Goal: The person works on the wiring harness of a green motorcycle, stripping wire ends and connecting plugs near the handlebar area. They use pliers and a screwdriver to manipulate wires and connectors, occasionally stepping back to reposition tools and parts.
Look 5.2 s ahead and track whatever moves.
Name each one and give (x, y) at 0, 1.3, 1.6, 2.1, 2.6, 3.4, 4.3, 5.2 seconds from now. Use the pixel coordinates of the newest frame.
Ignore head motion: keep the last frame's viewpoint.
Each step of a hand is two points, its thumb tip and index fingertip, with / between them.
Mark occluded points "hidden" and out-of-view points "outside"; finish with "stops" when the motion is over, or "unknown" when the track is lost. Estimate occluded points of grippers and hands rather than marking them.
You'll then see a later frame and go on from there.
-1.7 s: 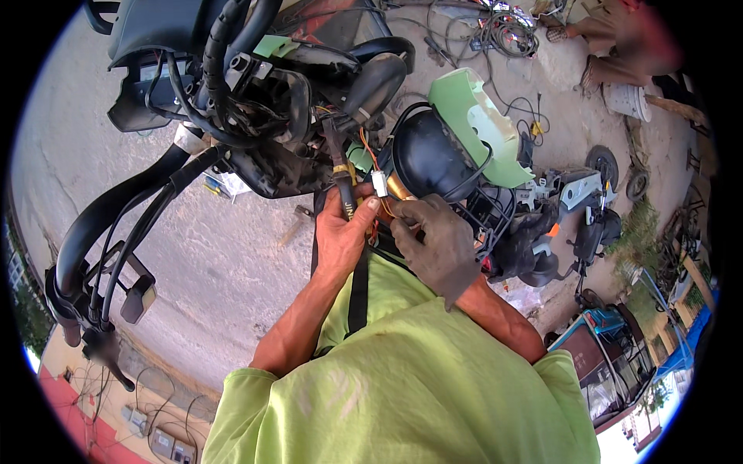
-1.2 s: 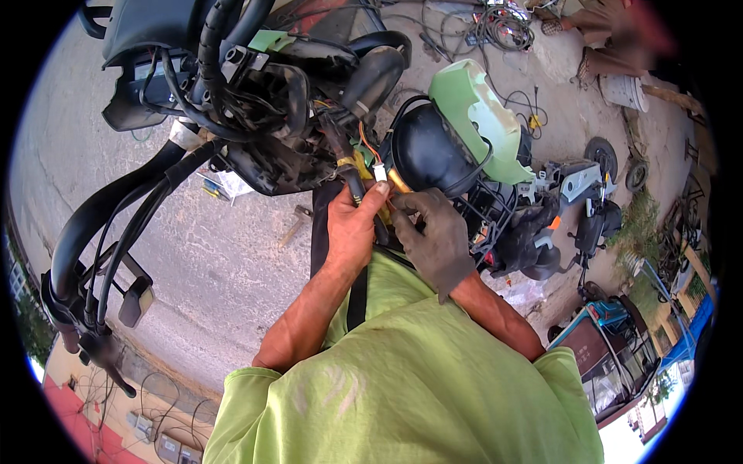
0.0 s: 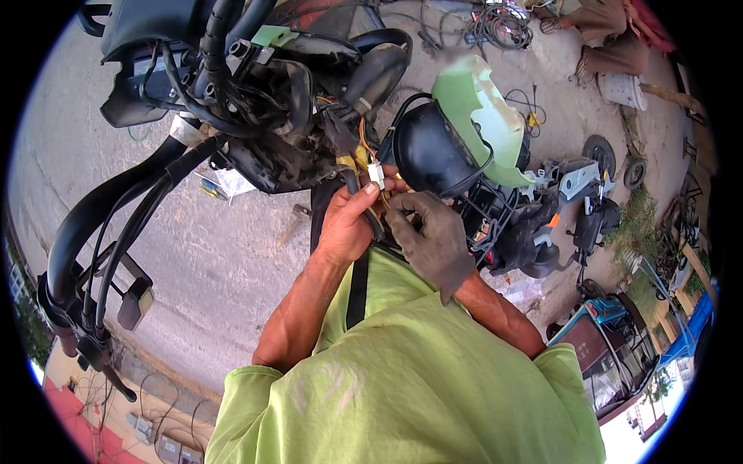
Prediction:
yellow and black pliers: (349, 171) (368, 224) stops
wires with white plug connector: (376, 175) (390, 171) (387, 171) (379, 169) (371, 168) (377, 164) (384, 152) (384, 153)
left hand: (373, 189)/(388, 176) (364, 250)/(359, 231) (362, 252)/(357, 233) (380, 172)/(372, 167) (366, 169)/(368, 158) (366, 148)/(365, 148) (360, 138)/(364, 139) (361, 139)/(366, 137)
right hand: (393, 219)/(395, 209) (409, 214)/(410, 200) (404, 214)/(404, 200) (390, 229)/(392, 205) (387, 215)/(391, 184) (384, 185)/(391, 174) (405, 222)/(408, 191) (417, 176)/(420, 167)

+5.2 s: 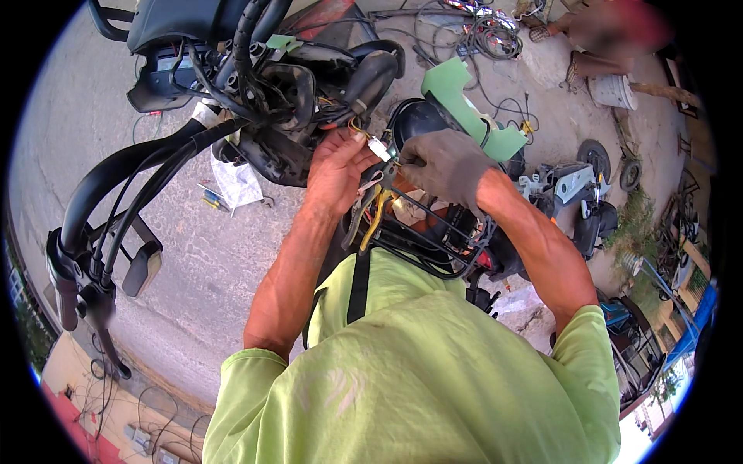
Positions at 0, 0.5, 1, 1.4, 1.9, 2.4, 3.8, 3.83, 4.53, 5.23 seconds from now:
yellow and black pliers: (368, 212) (368, 212) (368, 212) (368, 212) (368, 212) (369, 208) (349, 245) (347, 245) (360, 227) (363, 218)
wires with white plug connector: (378, 148) (376, 148) (380, 153) (377, 153) (379, 154) (376, 167) stops
left hand: (357, 136)/(361, 135) (356, 134)/(359, 133) (357, 139)/(363, 137) (353, 140)/(360, 134) (359, 141)/(365, 138) (374, 219)/(367, 197) (345, 285)/(343, 250) (349, 284)/(344, 253) (343, 260)/(337, 244) (346, 252)/(346, 227)
right hand: (410, 169)/(412, 162) (407, 169)/(411, 162) (404, 176)/(411, 170) (403, 173)/(412, 171) (407, 183)/(413, 181) (390, 198)/(390, 202) stops

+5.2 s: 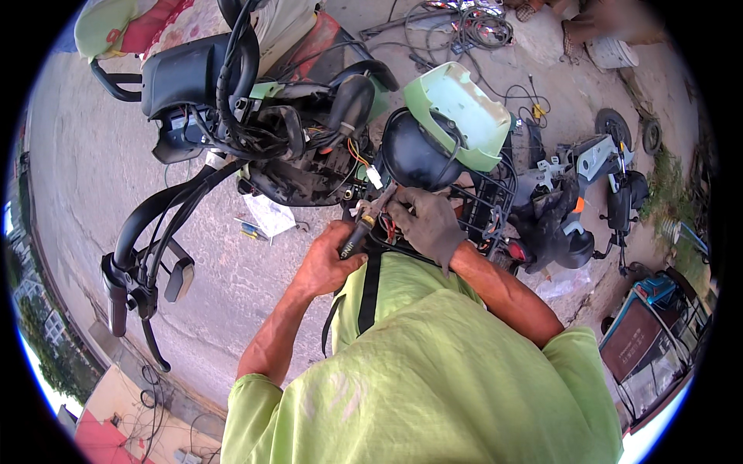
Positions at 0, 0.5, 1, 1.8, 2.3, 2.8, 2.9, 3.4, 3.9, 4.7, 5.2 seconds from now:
left hand: (362, 258)/(359, 236) (364, 247)/(364, 225) (371, 254)/(365, 243) (374, 250)/(368, 234) (377, 254)/(373, 249) (373, 250)/(366, 232) (371, 247)/(366, 231) (377, 252)/(373, 248) (373, 248)/(367, 229) (375, 256)/(378, 246) (381, 258)/(379, 248)

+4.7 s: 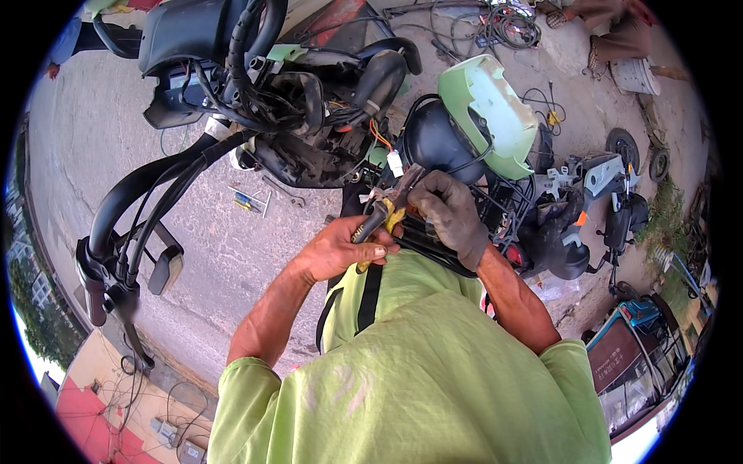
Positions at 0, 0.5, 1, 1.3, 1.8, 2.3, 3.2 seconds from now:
left hand: (384, 252)/(389, 241) (389, 253)/(387, 241) (386, 249)/(392, 231) (383, 255)/(391, 235) (383, 250)/(386, 235) (389, 249)/(387, 225) (384, 253)/(388, 242)

